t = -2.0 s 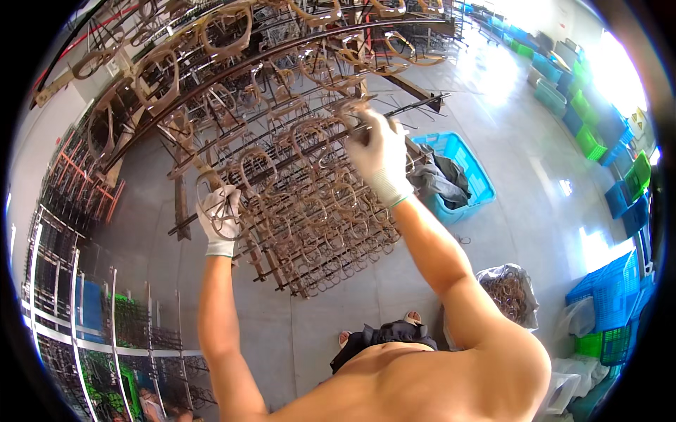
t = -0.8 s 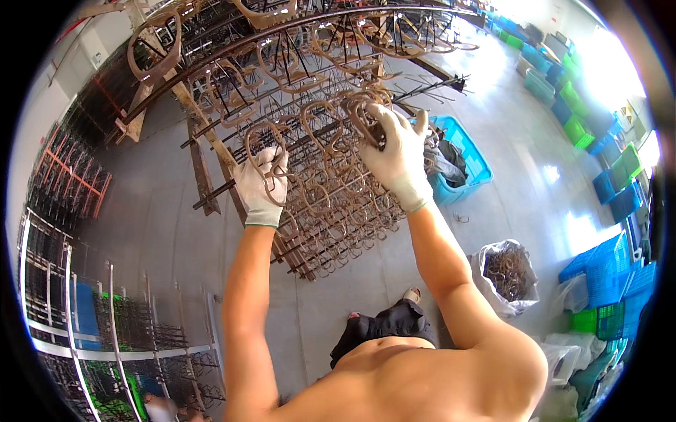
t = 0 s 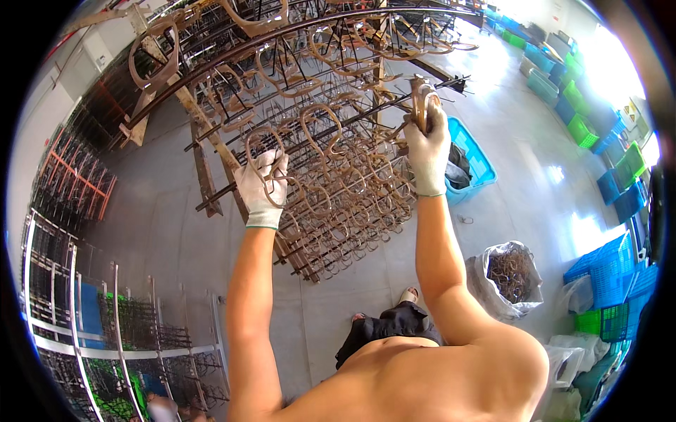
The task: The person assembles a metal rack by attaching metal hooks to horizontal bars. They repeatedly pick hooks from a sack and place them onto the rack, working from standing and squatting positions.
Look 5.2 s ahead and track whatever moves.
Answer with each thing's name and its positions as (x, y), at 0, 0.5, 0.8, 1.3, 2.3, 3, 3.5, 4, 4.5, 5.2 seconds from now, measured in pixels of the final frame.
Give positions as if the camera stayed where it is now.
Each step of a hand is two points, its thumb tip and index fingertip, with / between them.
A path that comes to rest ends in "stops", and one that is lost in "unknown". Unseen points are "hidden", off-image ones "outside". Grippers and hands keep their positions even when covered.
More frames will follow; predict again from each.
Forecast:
bunch of brown eyeglass frames: (421, 103) (405, 113) (421, 114) (466, 257) hidden hidden hidden hidden hidden hidden
bunch of brown eyeglass frames: (321, 131) (321, 131) (321, 131) (319, 131) (316, 132) (275, 154) (485, 259) hidden hidden hidden
bunch of brown eyeglass frames: hidden hidden hidden hidden hidden hidden hidden hidden (430, 11) outside
left hand: (276, 157)/(274, 157) (285, 154)/(282, 156) (278, 157)/(273, 157) (257, 157)/(253, 152) (277, 152)/(278, 158) (280, 155)/(277, 159) (262, 148)/(244, 153) (138, 173)/(126, 162) (189, 79)/(171, 69) (202, 74)/(191, 78)
right hand: (408, 127)/(416, 109) (408, 140)/(408, 118) (414, 128)/(417, 113) (471, 254)/(471, 251) (307, 161)/(317, 128) (280, 174)/(293, 140) (483, 262)/(488, 259) (510, 158)/(516, 147) outside outside

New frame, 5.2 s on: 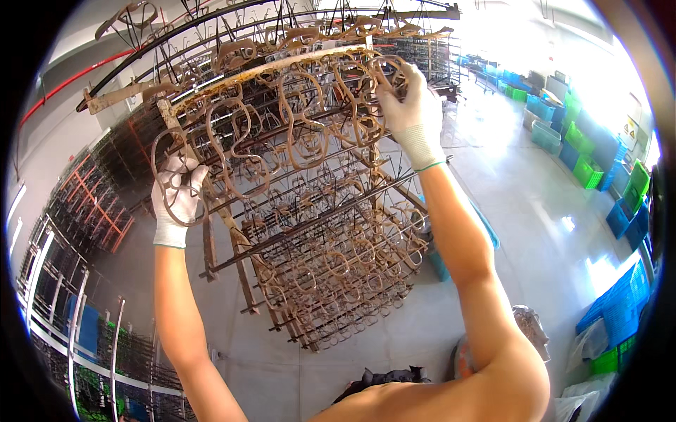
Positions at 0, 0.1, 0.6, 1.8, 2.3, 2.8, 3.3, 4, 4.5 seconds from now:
bunch of brown eyeglass frames: (389, 82) (400, 80) (380, 85) (257, 138) (174, 169) (175, 171) (153, 231) (517, 335) hidden
left hand: (206, 168)/(197, 170) (206, 168)/(198, 169) (204, 162)/(199, 162) (218, 159)/(208, 164) (212, 166)/(207, 159) (209, 158)/(205, 140) (203, 151)/(199, 156) (181, 172)/(175, 147) (189, 168)/(185, 161)
right hand: (393, 85)/(414, 68) (407, 83)/(423, 69) (370, 98)/(395, 72) (256, 158)/(288, 109) (183, 197)/(190, 127) (192, 198)/(177, 136) (182, 272)/(153, 195) (529, 329)/(531, 337) (456, 131)/(477, 110)

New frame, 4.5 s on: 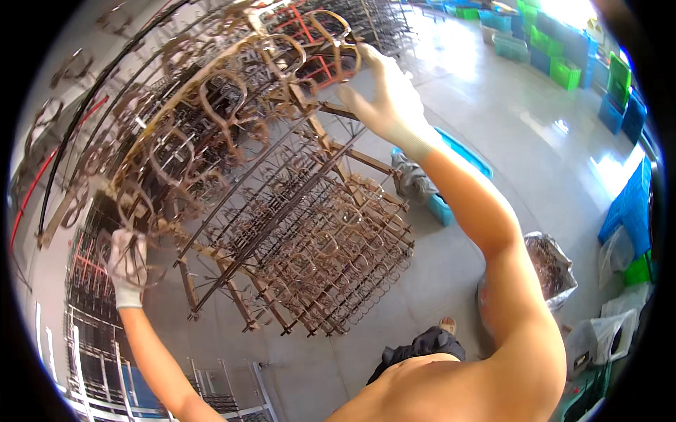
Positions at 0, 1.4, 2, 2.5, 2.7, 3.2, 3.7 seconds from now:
bunch of brown eyeglass frames: (336, 47) (386, 15) (268, 69) (321, 40) (221, 96) (157, 171) (126, 226)
left hand: (135, 241)/(131, 236) (144, 234)/(141, 233) (144, 229)/(142, 230) (145, 229)/(143, 231) (144, 230)/(142, 234) (140, 230)/(146, 230) (154, 222)/(151, 220)
right hand: (353, 92)/(373, 53) (363, 20)/(375, 5) (271, 86)/(286, 47) (315, 65)/(326, 42) (241, 111)/(246, 78) (178, 178)/(180, 134) (148, 235)/(142, 201)

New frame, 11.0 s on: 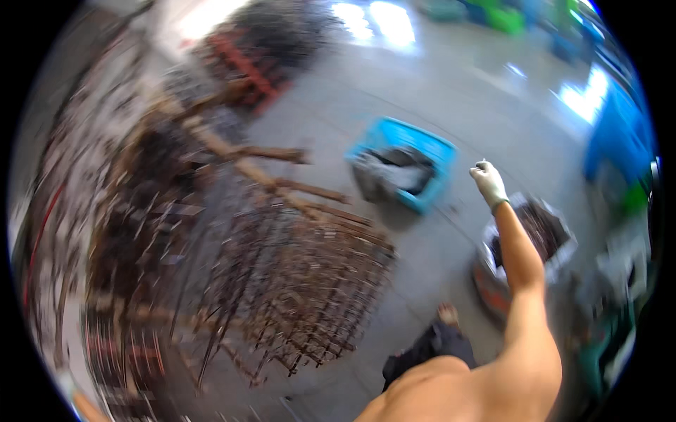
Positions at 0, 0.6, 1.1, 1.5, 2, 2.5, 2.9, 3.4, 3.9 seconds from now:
bunch of brown eyeglass frames: hidden (113, 17) (121, 14) outside (63, 54) hidden hidden hidden hidden
right hand: (478, 173)/(482, 164) (96, 31)/outside (103, 25)/outside outside unknown

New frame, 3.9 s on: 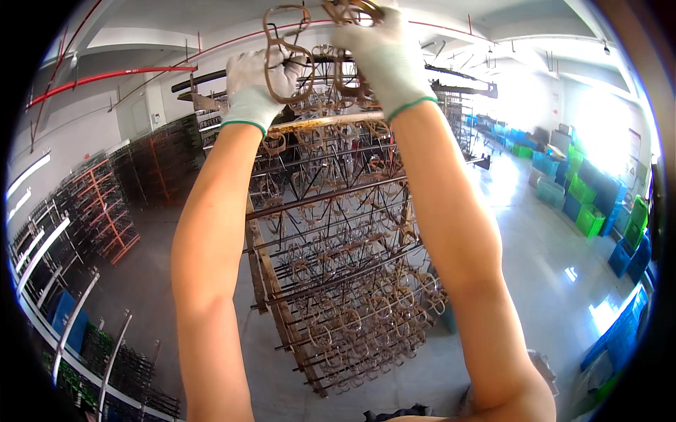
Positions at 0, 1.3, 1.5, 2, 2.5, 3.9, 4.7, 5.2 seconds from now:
bunch of brown eyeglass frames: (352, 32) (305, 46) (269, 49) (466, 90) (495, 380) hidden hidden hidden
bunch of brown eyeglass frames: hidden hidden hidden hidden hidden (439, 273) (422, 281) (406, 296)
left hand: (301, 58)/(287, 66) (286, 54)/(276, 51) (257, 46)/(261, 40) (301, 49)/(274, 51) unknown
right hand: (336, 31)/(363, 4) (286, 14)/outside (307, 43)/(340, 1) (437, 116)/(461, 69) (502, 374)/(501, 374) (439, 271)/(443, 260) (423, 287)/(429, 272) (407, 303)/(419, 289)

